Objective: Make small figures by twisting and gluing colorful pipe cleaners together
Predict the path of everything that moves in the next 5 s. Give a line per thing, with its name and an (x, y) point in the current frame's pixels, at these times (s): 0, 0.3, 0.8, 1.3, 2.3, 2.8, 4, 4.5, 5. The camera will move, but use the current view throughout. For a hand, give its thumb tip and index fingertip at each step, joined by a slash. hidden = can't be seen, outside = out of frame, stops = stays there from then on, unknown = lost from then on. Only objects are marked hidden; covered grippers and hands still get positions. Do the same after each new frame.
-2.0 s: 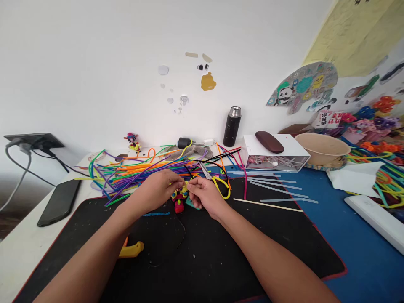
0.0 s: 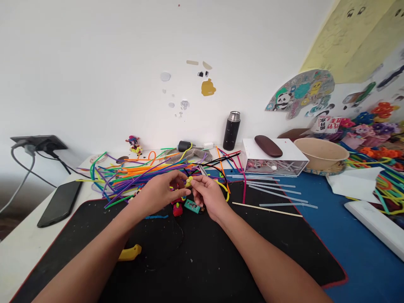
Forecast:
left hand: (191, 189)/(188, 182) (188, 186)/(185, 184) (187, 186)/(185, 186) (186, 184)/(185, 184) (186, 186)/(186, 186) (184, 187)/(186, 188) (191, 189)/(188, 189) (190, 187)/(184, 190) (191, 185)/(189, 186)

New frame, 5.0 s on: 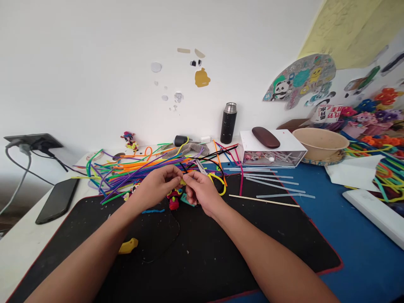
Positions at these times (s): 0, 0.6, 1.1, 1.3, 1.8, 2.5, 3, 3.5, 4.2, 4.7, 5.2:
left hand: (184, 178)/(183, 180) (185, 182)/(182, 183) (183, 178)/(179, 180) (181, 177)/(178, 178) (184, 178)/(181, 177) (183, 178)/(179, 178) (182, 179)/(181, 172) (184, 179)/(180, 179) (180, 175)/(178, 171) (178, 175)/(176, 175) (168, 165)/(172, 165)

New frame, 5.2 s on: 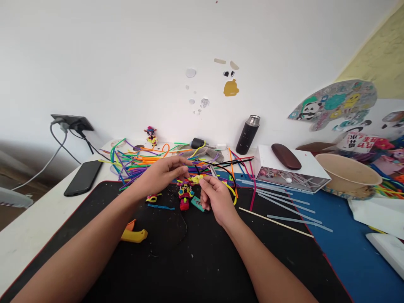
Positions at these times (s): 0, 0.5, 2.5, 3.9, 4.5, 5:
small yellow pipe cleaner piece: (196, 179) (197, 180) (186, 190) (178, 204) (178, 202) (179, 201)
red pipe cleaner figure with teal and yellow details: (185, 196) (185, 196) (182, 208) (173, 196) (174, 194) (175, 199)
left hand: (190, 168)/(191, 168) (180, 182)/(191, 180) (173, 209)/(183, 197) (170, 193)/(177, 185) (171, 188)/(178, 177) (175, 189)/(180, 183)
right hand: (199, 178)/(200, 184) (200, 178)/(199, 185) (188, 189)/(189, 195) (179, 203)/(183, 209) (180, 200)/(183, 206) (180, 199)/(183, 205)

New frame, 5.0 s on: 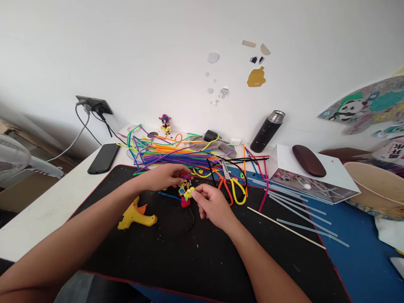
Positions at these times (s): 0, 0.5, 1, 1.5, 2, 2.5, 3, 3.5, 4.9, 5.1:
small yellow pipe cleaner piece: (189, 193) (197, 185) (195, 186) (193, 190) (195, 189) (196, 187) (196, 187) (195, 188) (192, 188) (191, 189)
red pipe cleaner figure with teal and yellow details: (185, 189) (192, 199) stops
left hand: (186, 181)/(191, 174) (191, 188)/(193, 182) (193, 190)/(194, 186) (191, 193)/(191, 194) (195, 191)/(194, 193) (197, 192)/(196, 188) (195, 191)/(194, 190) (196, 192)/(193, 190) (190, 197)/(198, 183) (189, 194)/(198, 187)
right hand: (191, 192)/(192, 197) (198, 184)/(199, 189) (196, 185)/(197, 191) (194, 190)/(194, 195) (196, 189)/(197, 195) (197, 185)/(199, 192) (197, 187)/(198, 194) (196, 188)/(198, 194) (193, 189)/(196, 194) (191, 191)/(195, 197)

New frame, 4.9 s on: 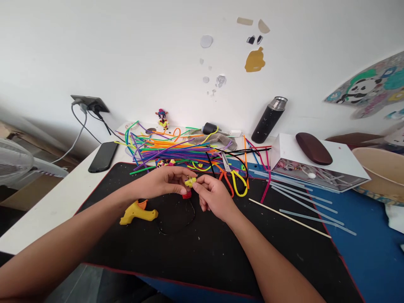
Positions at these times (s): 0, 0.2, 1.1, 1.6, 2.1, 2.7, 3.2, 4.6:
small yellow pipe cleaner piece: (190, 182) (190, 183) (190, 182) (191, 180) (197, 176) (198, 175) (198, 175) (190, 182)
yellow hot glue gun: (136, 211) (136, 211) (136, 211) (136, 211) (136, 211) (136, 211) hidden (110, 193)
left hand: (189, 191)/(196, 177) (187, 189)/(196, 181) (191, 187)/(192, 180) (191, 186)/(196, 176) (176, 172)/(177, 168) (133, 163)/(133, 160) unknown
right hand: (191, 183)/(195, 188) (189, 185)/(194, 191) (190, 183)/(193, 189) (191, 182)/(196, 187) (198, 176)/(202, 182) (198, 176)/(202, 182) (198, 175)/(203, 182) (191, 182)/(196, 188)

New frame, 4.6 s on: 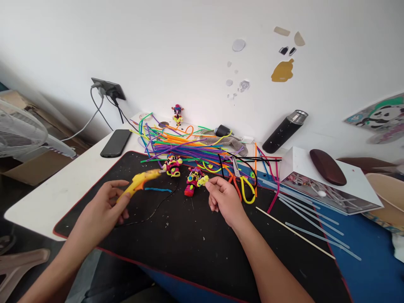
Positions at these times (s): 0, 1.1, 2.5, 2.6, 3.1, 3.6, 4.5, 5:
small yellow pipe cleaner piece: (203, 181) (221, 169) (228, 167) (229, 167) (228, 167) (229, 167) (215, 173) (204, 182)
yellow hot glue gun: (139, 181) (192, 145) (197, 159) (196, 159) (196, 159) (196, 161) (186, 149) (188, 161)
left hand: (133, 193)/(130, 184) (187, 150)/(190, 165) (196, 166)/(189, 180) (195, 166)/(187, 181) (195, 165)/(187, 180) (195, 168)/(185, 183) (184, 156)/(182, 170) (185, 172)/(182, 172)
right hand: (205, 181)/(208, 188) (223, 169)/(224, 177) (232, 167)/(229, 176) (232, 167)/(229, 176) (232, 167)/(229, 177) (232, 167)/(229, 177) (218, 174)/(218, 182) (208, 185)/(207, 186)

